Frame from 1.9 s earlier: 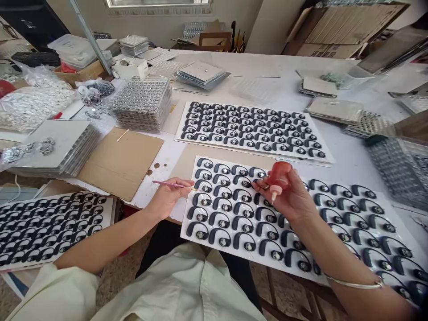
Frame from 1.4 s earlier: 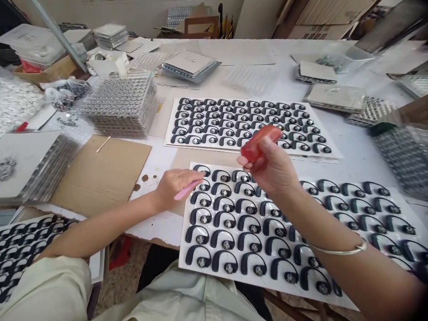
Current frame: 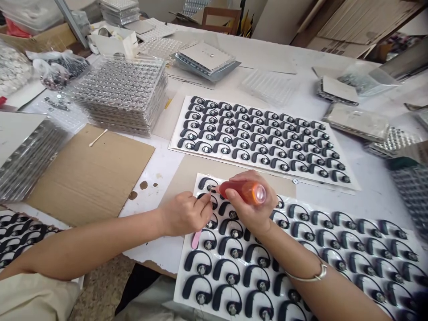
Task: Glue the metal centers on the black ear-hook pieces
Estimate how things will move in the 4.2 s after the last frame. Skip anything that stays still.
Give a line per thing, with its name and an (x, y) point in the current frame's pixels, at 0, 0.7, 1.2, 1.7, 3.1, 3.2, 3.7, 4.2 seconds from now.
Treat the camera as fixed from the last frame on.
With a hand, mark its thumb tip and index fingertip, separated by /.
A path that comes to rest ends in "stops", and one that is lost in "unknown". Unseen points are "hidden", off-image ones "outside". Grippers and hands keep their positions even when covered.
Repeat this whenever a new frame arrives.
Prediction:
red glue bottle: (241, 191) (239, 191) (240, 191) (241, 191) (247, 191) (261, 182) (252, 213) (244, 211)
right hand: (226, 187)/(234, 183) (223, 187)/(230, 185) (222, 187)/(232, 184) (225, 187)/(233, 184) (233, 185)/(241, 181) (252, 177)/(254, 173) (234, 211)/(246, 196) (228, 209)/(237, 196)

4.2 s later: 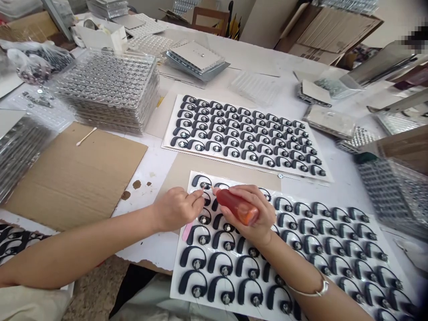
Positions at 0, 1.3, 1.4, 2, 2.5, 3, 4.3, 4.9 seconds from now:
red glue bottle: (236, 205) (238, 207) (238, 207) (238, 209) (237, 209) (237, 210) (235, 204) (252, 214)
pink tweezers: (192, 218) (191, 218) (191, 219) (189, 215) (180, 194) (179, 191) (177, 191) (190, 242)
left hand: (199, 199)/(200, 200) (201, 200)/(201, 200) (201, 199)/(201, 200) (201, 198)/(202, 198) (192, 184)/(196, 183) (191, 183)/(195, 180) (192, 185)/(196, 181) (200, 222)/(201, 221)
right hand: (221, 204)/(229, 192) (224, 204)/(231, 193) (224, 204)/(231, 194) (224, 206)/(231, 195) (223, 206)/(230, 195) (224, 207)/(231, 196) (224, 205)/(230, 193) (238, 213)/(242, 198)

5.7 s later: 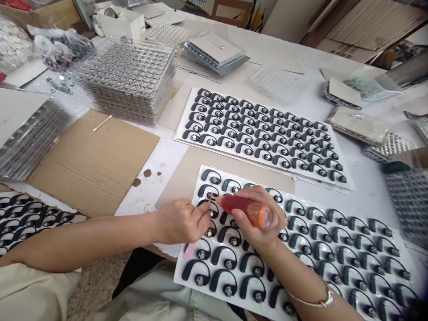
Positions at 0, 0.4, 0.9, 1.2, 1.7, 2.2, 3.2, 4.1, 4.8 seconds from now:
red glue bottle: (244, 210) (244, 211) (244, 211) (244, 212) (246, 212) (266, 211) (243, 225) (248, 228) (247, 230)
right hand: (231, 206)/(238, 197) (229, 207)/(241, 196) (230, 207)/(241, 197) (230, 207)/(242, 199) (231, 206)/(240, 199) (246, 212)/(258, 194) (227, 224)/(237, 207) (231, 225)/(241, 210) (229, 228)/(239, 212)

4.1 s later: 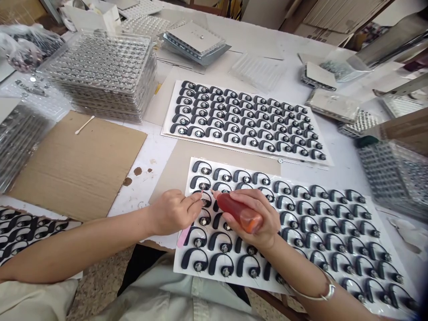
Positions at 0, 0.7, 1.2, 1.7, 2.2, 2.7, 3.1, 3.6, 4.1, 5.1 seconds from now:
red glue bottle: (238, 211) (238, 213) (238, 212) (237, 212) (234, 211) (233, 211) (337, 176) (249, 223) (235, 219) (236, 219)
pink tweezers: (189, 225) (186, 220) (183, 212) (180, 204) (178, 194) (179, 193) (181, 204) (185, 248) stops
left hand: (199, 203)/(200, 202) (200, 201)/(200, 202) (197, 199)/(197, 199) (195, 196)/(199, 196) (196, 193)/(198, 191) (197, 194)/(198, 192) (199, 200)/(199, 200) (200, 225)/(200, 223) stops
right hand: (222, 210)/(231, 195) (221, 214)/(229, 197) (223, 212)/(231, 197) (222, 214)/(230, 196) (219, 214)/(225, 196) (218, 213)/(225, 197) (356, 162)/(341, 177) (228, 221)/(239, 207) (219, 219)/(228, 206) (220, 217)/(229, 205)

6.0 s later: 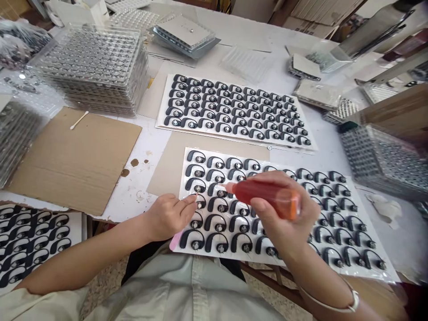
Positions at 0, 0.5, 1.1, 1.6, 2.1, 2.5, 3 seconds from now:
red glue bottle: (265, 196) (237, 217) (232, 213) (234, 214) (235, 215) stops
right hand: (246, 199)/(253, 182) (220, 215)/(231, 199) (215, 215)/(225, 196) (217, 213)/(228, 198) stops

